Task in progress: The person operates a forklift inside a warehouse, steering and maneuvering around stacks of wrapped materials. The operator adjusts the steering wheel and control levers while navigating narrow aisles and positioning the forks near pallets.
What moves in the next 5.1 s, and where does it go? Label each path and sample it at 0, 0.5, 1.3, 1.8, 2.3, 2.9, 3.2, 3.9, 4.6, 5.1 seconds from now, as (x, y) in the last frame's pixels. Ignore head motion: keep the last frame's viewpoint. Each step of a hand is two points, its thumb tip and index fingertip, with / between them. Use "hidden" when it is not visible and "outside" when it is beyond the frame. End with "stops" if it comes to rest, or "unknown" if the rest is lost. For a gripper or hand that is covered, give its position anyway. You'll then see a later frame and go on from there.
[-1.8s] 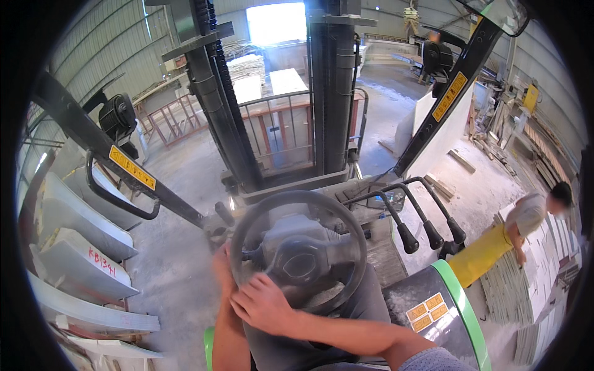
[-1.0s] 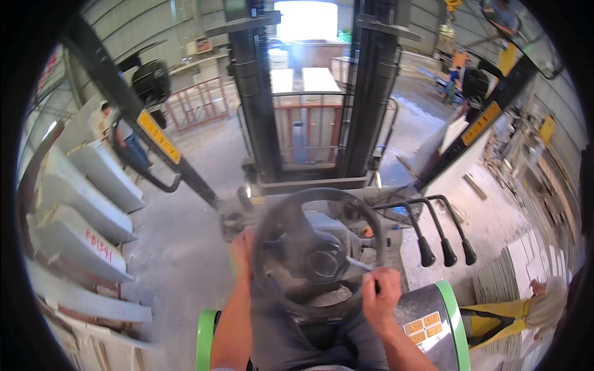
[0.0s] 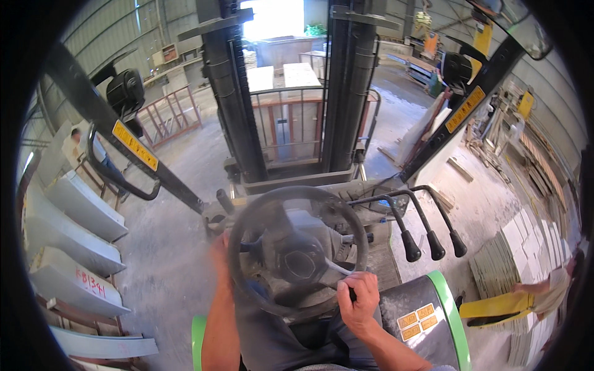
black steering wheel: (298, 253) (276, 241) (284, 237) (233, 257) (220, 249) (198, 231) (199, 218) (223, 195) (227, 182) (233, 180)
left hand: (225, 230)/(232, 232) (219, 221)/(221, 226) (220, 213)/(225, 216) (196, 226)/(207, 233) (197, 222)/(204, 231) (191, 211)/(198, 218) (190, 201)/(197, 210) unknown
right hand: (340, 284)/(344, 283) (320, 275)/(323, 275) (332, 268)/(331, 269) (284, 247)/(288, 249) (248, 197)/(251, 202) (202, 178)/(203, 181) (200, 169)/(201, 172) (178, 181)/(180, 182) (180, 184)/(182, 183) (219, 218)/(219, 215)

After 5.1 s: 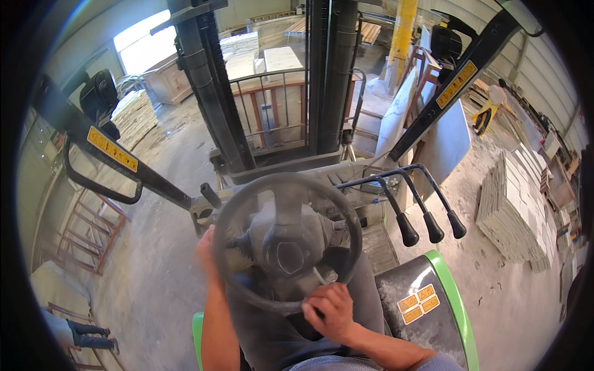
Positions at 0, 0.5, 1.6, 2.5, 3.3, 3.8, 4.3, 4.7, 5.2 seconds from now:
black steering wheel: (288, 243) (289, 249) (308, 250) (294, 248) (282, 234) (264, 222) (261, 211) (265, 209) (269, 202)
left hand: (215, 229)/(220, 239) (213, 232)/(220, 239) (223, 239)/(230, 245) (221, 227)/(230, 235) (206, 215)/(216, 224) (208, 202)/(217, 209) (209, 195)/(211, 200) (208, 193)/(215, 203) (214, 188)/(219, 196)
right hand: (305, 306)/(310, 305) (305, 310)/(311, 309) (280, 323)/(281, 324) (225, 280)/(228, 282) (278, 172)/(279, 176) (215, 266)/(213, 266) (193, 229)/(192, 229) (194, 221)/(194, 219) (203, 221)/(203, 220)

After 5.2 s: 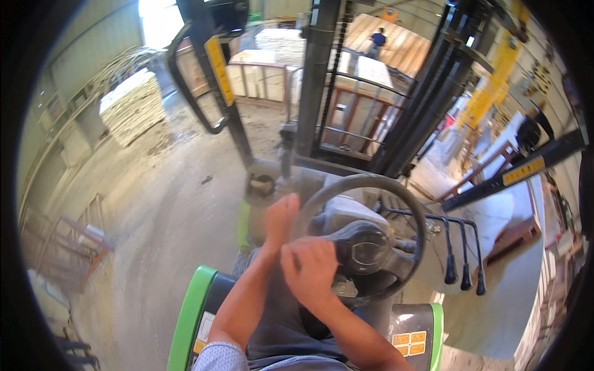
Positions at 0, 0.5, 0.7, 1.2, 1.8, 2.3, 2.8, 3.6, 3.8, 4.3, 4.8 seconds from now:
black steering wheel: (362, 241) (362, 242) (354, 242) (347, 242) (344, 213) (353, 182) stops
black-knobbed hydraulic control lever: (450, 270) (450, 270) (450, 270) (450, 270) (450, 270) (438, 217) (441, 204) (445, 192) stops
left hand: (294, 195)/(294, 204) (300, 193)/(300, 203) (293, 201)/(291, 204) (287, 192)/(287, 203) (289, 169)/(288, 180) (294, 162)/(293, 173) (293, 156)/(291, 169) (288, 159)/(293, 164) (288, 159)/(293, 164) (289, 159)/(295, 164) (290, 158)/(293, 170)
right hand: (287, 248)/(292, 250) (292, 241)/(297, 243) (285, 242)/(288, 245) (276, 242)/(280, 243) (290, 219)/(300, 206) (437, 223)/(442, 218) (442, 200)/(445, 199) (444, 189)/(446, 188) stops

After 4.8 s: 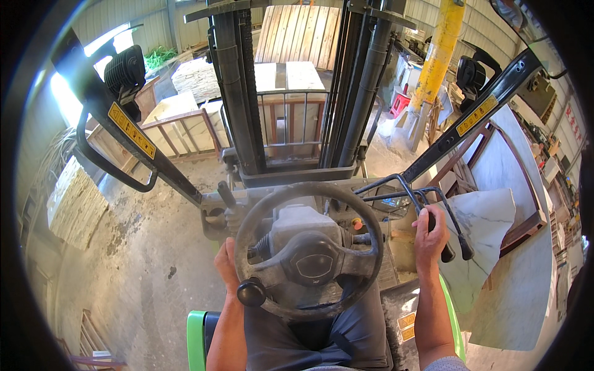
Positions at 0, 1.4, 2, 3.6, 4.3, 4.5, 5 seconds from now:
black-knobbed hydraulic control lever: (428, 220) (425, 245) stops
black-knobbed hydraulic control lever: (446, 250) (439, 247) (438, 228) (445, 215) stops
right hand: (425, 211)/(426, 208) (436, 260)/(444, 249) (444, 223)/(447, 221) (446, 208)/(449, 208) stops

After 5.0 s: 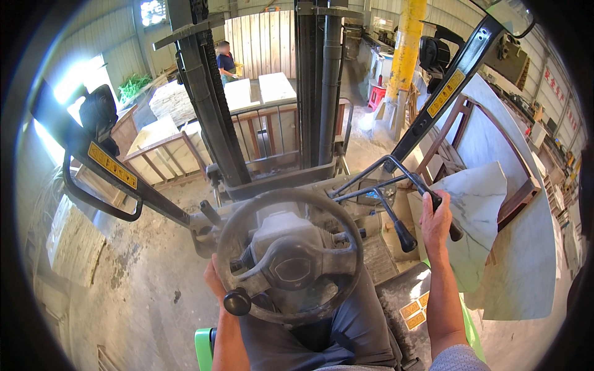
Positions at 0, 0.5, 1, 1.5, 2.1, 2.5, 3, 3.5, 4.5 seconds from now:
black steering wheel: (290, 258) (290, 258) (290, 258) (290, 258) (303, 258) (298, 260) (291, 262) (295, 258) (295, 244)
black-knobbed hydraulic control lever: (432, 198) (431, 199) (432, 202) (436, 228) stops
left hand: (214, 256)/(225, 263) (214, 256)/(226, 261) (224, 273)/(228, 267) (221, 268)/(231, 266) (233, 266)/(242, 269) (224, 277)/(231, 279) (222, 278)/(230, 283) (225, 278)/(235, 285) (241, 255)/(241, 256)
right hand: (427, 195)/(433, 193) (426, 196)/(433, 194) (426, 203)/(434, 201) (396, 266)/(409, 249) (242, 308)/(237, 302) (233, 314)/(228, 305) (228, 313)/(222, 300) (229, 313)/(224, 302) (246, 286)/(238, 278)

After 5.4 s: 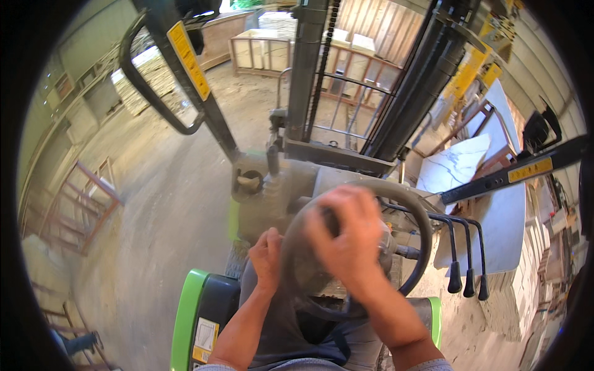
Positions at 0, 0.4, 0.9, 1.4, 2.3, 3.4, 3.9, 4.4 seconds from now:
black steering wheel: (357, 250) (390, 235) (362, 237) (359, 275) (348, 343) outside outside outside
black-knobbed hydraulic control lever: (455, 277) (455, 277) (455, 277) (455, 277) (455, 277) (455, 277) (455, 277) (475, 343)
left hand: (273, 231)/(281, 238) (294, 219)/(296, 228) (292, 222)/(296, 229) (282, 245)/(288, 248) (282, 325)/(287, 326) outside outside outside
right hand: (321, 217)/(331, 206) (432, 252)/(440, 246) (300, 245)/(312, 238) unknown

